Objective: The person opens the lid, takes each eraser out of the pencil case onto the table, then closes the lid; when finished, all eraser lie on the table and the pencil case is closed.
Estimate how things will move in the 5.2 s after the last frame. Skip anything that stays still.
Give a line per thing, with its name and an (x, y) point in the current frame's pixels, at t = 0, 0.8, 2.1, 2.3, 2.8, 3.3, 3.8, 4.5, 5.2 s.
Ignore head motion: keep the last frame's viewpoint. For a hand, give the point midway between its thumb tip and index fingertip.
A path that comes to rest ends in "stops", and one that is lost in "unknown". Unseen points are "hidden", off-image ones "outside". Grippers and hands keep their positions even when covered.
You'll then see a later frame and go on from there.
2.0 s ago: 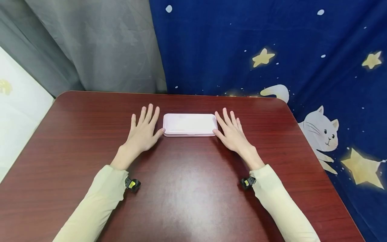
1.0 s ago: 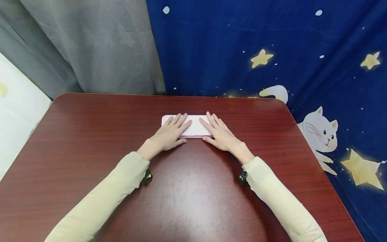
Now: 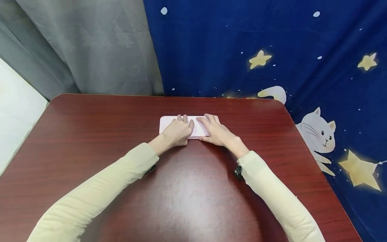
pink pencil case with hinged lid: (187, 126) (186, 125) (188, 123) (188, 120) (188, 116) stops
left hand: (185, 128) (187, 126) (168, 117) (165, 112) (162, 107) (161, 109) (161, 109) (160, 110) (155, 115)
right hand: (195, 128) (194, 127) (206, 118) (208, 114) (207, 111) (207, 109) (208, 112) (207, 116) (207, 118)

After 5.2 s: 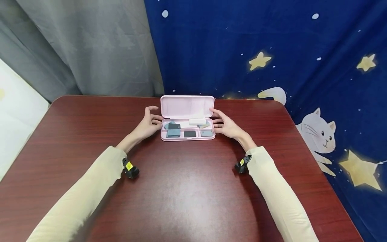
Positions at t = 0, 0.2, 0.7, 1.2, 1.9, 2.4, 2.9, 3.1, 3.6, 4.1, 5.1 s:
blue-grey eraser: (174, 132) (174, 132) (174, 132) (174, 132) (174, 132) (175, 133) (172, 131) (173, 129) (177, 133) (190, 143) (210, 149)
left hand: (156, 116) (158, 120) (159, 121) (169, 125) (175, 131) (174, 132) (171, 126) (170, 125) (173, 130) (186, 140) (206, 145)

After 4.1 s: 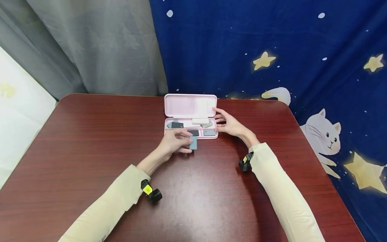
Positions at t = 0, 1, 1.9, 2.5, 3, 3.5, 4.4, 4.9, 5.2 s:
blue-grey eraser: (193, 143) (212, 148) stops
left hand: (189, 139) (209, 144) (207, 145) (205, 144) (190, 133) (170, 121) (171, 118) (172, 124) (173, 126)

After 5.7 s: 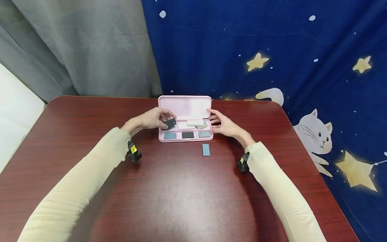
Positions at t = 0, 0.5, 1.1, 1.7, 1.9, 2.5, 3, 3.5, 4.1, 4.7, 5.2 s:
dark charcoal eraser: (170, 124) (170, 122) (173, 127) (184, 141) (187, 147) (194, 151) stops
left hand: (167, 123) (165, 119) (169, 124) (179, 137) (183, 143) (191, 147) (193, 146) (193, 147) (192, 147) (164, 127) (163, 118)

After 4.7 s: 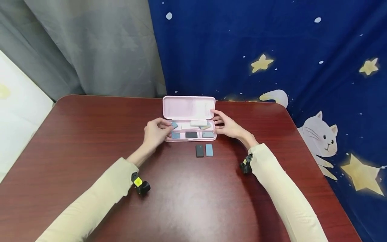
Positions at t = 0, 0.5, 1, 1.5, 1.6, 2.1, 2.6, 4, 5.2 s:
blue-grey eraser: (173, 126) (173, 126) (173, 126) (173, 126) (173, 126) (173, 126) (172, 125) (177, 121) (188, 152)
left hand: (169, 127) (167, 118) (168, 124) (168, 126) (168, 126) (169, 127) (168, 126) (173, 121) (186, 153)

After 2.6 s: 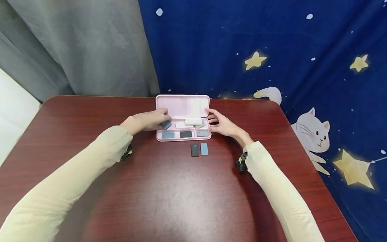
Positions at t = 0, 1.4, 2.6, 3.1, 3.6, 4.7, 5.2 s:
blue-grey eraser: (166, 124) (170, 121) (182, 151) stops
left hand: (162, 126) (167, 121) (180, 152) (185, 152) (183, 151) (181, 150) (169, 138)

